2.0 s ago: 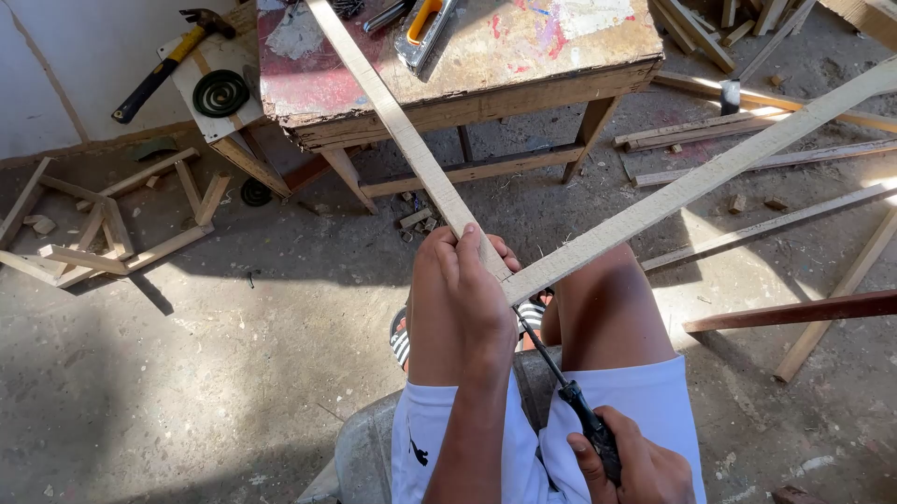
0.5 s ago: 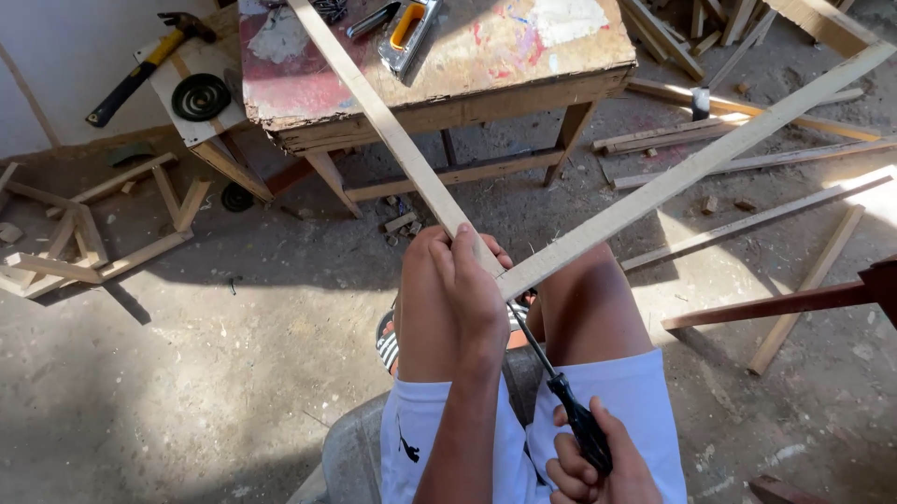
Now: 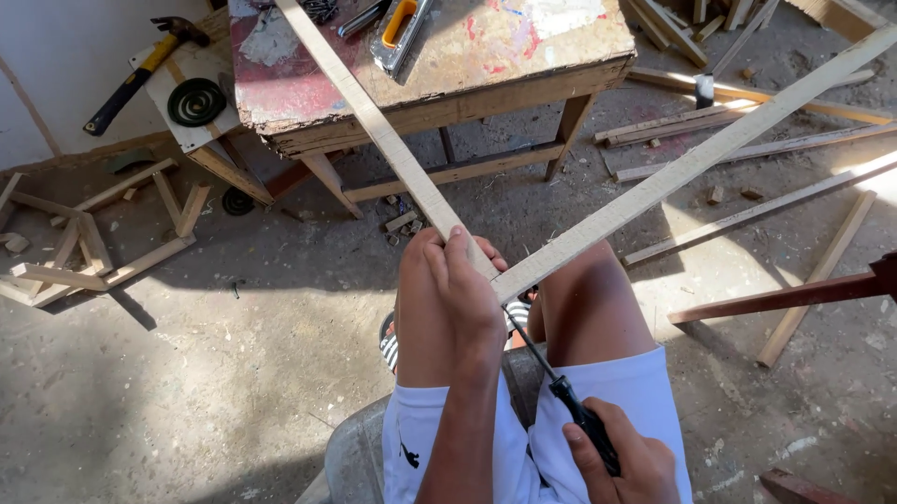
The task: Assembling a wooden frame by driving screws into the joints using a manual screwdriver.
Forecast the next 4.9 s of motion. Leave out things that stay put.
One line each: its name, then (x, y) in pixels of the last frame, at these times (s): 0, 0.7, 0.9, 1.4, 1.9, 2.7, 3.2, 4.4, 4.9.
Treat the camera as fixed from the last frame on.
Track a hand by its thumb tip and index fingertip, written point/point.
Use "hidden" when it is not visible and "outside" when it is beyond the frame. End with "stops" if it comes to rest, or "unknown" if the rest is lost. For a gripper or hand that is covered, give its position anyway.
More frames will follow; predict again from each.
light wooden frame: (694, 168) (704, 160) (704, 160) (705, 155) (708, 160) (701, 157) (693, 163) (696, 145) (701, 143)
black-handled screwdriver: (562, 388) (563, 382) (567, 380) (560, 378) (572, 378) (564, 379) (569, 396) (566, 377) (574, 372)
small black screw: (505, 308) (507, 304) (507, 303) (500, 304) (511, 304) (500, 302) hidden (498, 284) (514, 286)
left hand: (454, 233)/(466, 240) (462, 228)/(469, 242) (460, 228)/(469, 230) (457, 229)/(467, 232) (464, 231)/(473, 237) (455, 226)/(461, 232) (455, 225)/(462, 229) (438, 230)/(445, 187) (460, 229)/(460, 196)
right hand: (572, 433)/(583, 408) (569, 421)/(584, 403) (575, 416)/(587, 396) (587, 387)/(563, 408) (580, 406)/(585, 387) (577, 413)/(573, 384) (593, 434)/(587, 412) (589, 442)/(592, 394) (602, 440)/(603, 387)

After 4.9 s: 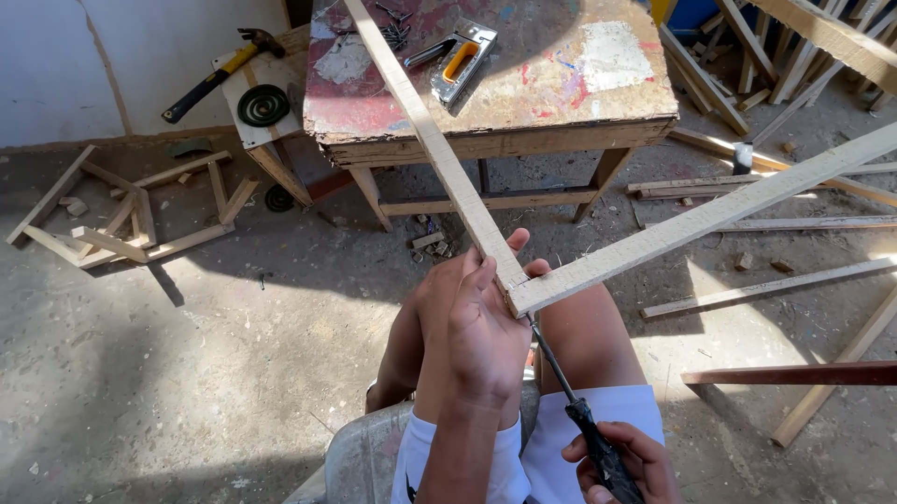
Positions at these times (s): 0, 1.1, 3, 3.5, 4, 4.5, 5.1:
light wooden frame: (722, 211) (710, 201) (687, 178) (690, 187) (698, 181) (711, 182) (703, 183)
black-handled screwdriver: (577, 410) (574, 401) hidden (555, 399) (553, 392) (551, 384) (551, 378)
small black screw: (530, 318) (522, 313) hidden (512, 311) (509, 306) (506, 300) (505, 295)
left hand: (489, 258)/(492, 228) (487, 251)/(488, 224) (491, 227)/(519, 240) (486, 238)/(497, 226) (492, 242)/(507, 233) (490, 243)/(500, 229) (493, 244)/(495, 230)
right hand: (598, 481)/(604, 429) (586, 448)/(609, 414) unknown

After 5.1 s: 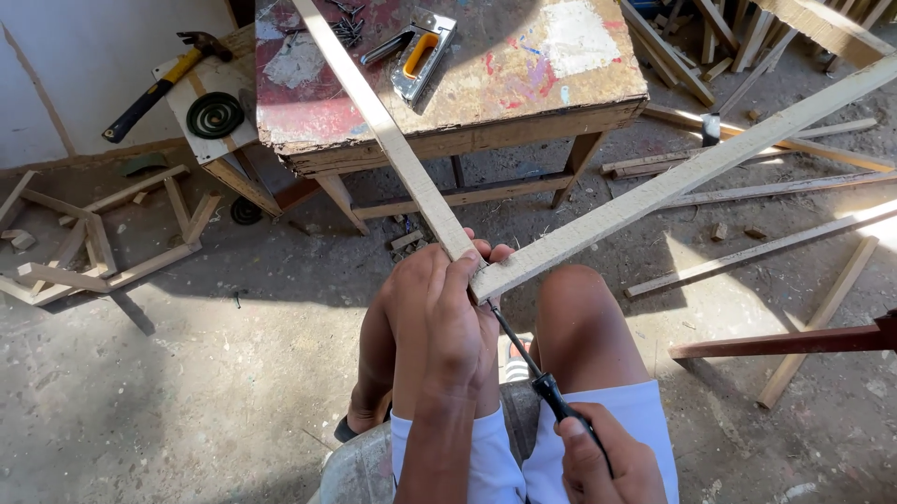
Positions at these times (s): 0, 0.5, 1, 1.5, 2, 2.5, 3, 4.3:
light wooden frame: (684, 175) (687, 178) (692, 174) (699, 170) (717, 170) (705, 172) (715, 176) (761, 172)
black-handled screwdriver: (544, 385) (542, 390) (548, 390) (561, 381) (588, 386) (575, 384) (594, 388) (615, 402)
small black screw: (489, 302) (492, 304) (499, 304) (505, 303) (527, 310) (517, 309) (532, 312) (563, 312)
left hand: (472, 255)/(472, 239) (476, 257)/(473, 236) (488, 258)/(481, 235) (500, 265)/(496, 234) (490, 310)/(520, 226) (472, 274)/(513, 268) (485, 275)/(518, 276) (551, 276)/(539, 254)
right hand: (572, 423)/(557, 434) (574, 423)/(552, 428) (562, 431)/(576, 408) (602, 401)/(574, 416) (596, 415)/(607, 402) (608, 391)/(593, 426) (602, 422)/(615, 401) (623, 451)/(607, 428)

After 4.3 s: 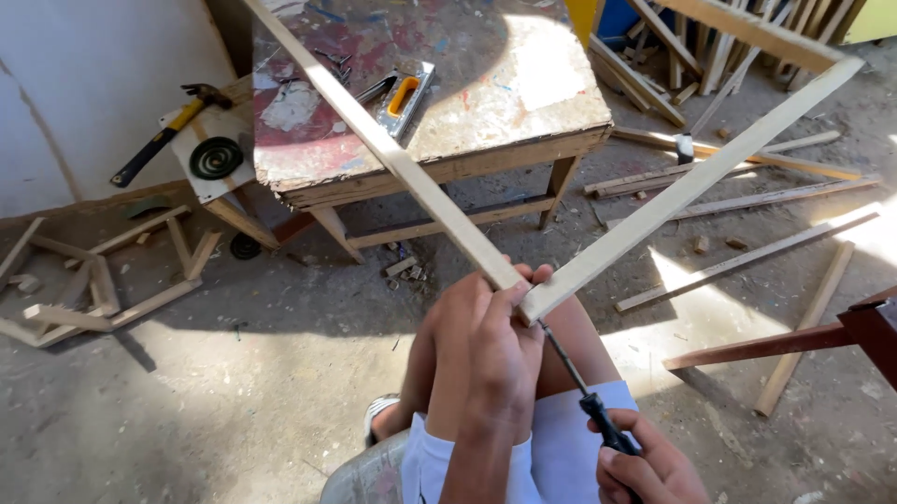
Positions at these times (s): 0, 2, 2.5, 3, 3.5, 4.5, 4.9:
light wooden frame: (690, 186) (643, 187) (668, 188) (668, 190) (664, 191) stops
small black screw: (540, 322) hidden (527, 337) (530, 339) (533, 341) (522, 339) (522, 341)
left hand: (519, 286)/(510, 268) (455, 256)/(462, 258) (483, 262)/(489, 266) (490, 265)/(494, 273) (471, 259)/(492, 268) (486, 263)/(486, 270) (486, 266)/(487, 270)

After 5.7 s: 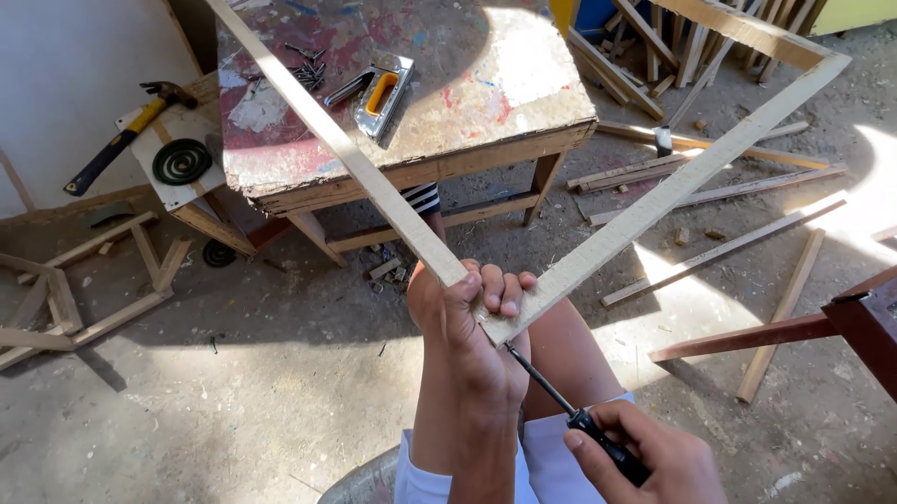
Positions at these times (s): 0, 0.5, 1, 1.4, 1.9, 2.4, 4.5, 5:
small black screw: (507, 346) (510, 343) (507, 347) (512, 352) (503, 355) (503, 351) (474, 352) (473, 348)
left hand: (477, 277)/(477, 289) (479, 278)/(480, 286) (481, 282)/(479, 291) (484, 285)/(485, 290) (474, 283)/(474, 287) (476, 286)/(476, 287) (398, 277)/(449, 272) (405, 269)/(446, 278)
right hand: (573, 436)/(589, 440) (582, 417)/(593, 475) (556, 443)/(558, 464) (582, 441)/(589, 423) (569, 443)/(599, 461) (589, 420)/(578, 470) unknown

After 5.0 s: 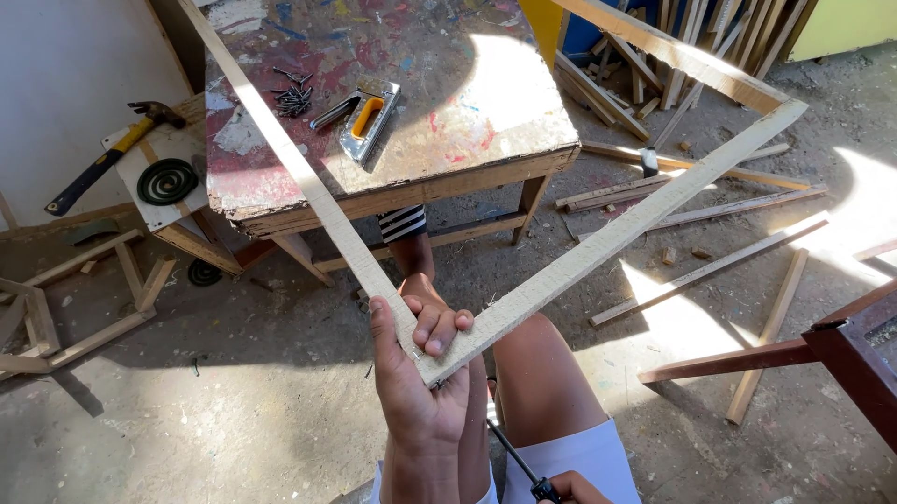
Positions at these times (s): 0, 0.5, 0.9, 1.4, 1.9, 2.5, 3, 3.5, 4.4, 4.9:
black-handled screwdriver: hidden (542, 483) (519, 466) (516, 467) (537, 464) (528, 474) stops
small black screw: (439, 384) (440, 389) (452, 388) (449, 388) (465, 392) stops
left hand: (371, 301)/(412, 311) (369, 311)/(412, 308) (371, 311)/(412, 312) (370, 310)/(412, 311) (386, 314)/(427, 311) (383, 316)/(426, 316) (384, 316)/(426, 313) (384, 320)/(426, 318) (389, 319)/(426, 329) (384, 320)/(425, 320)

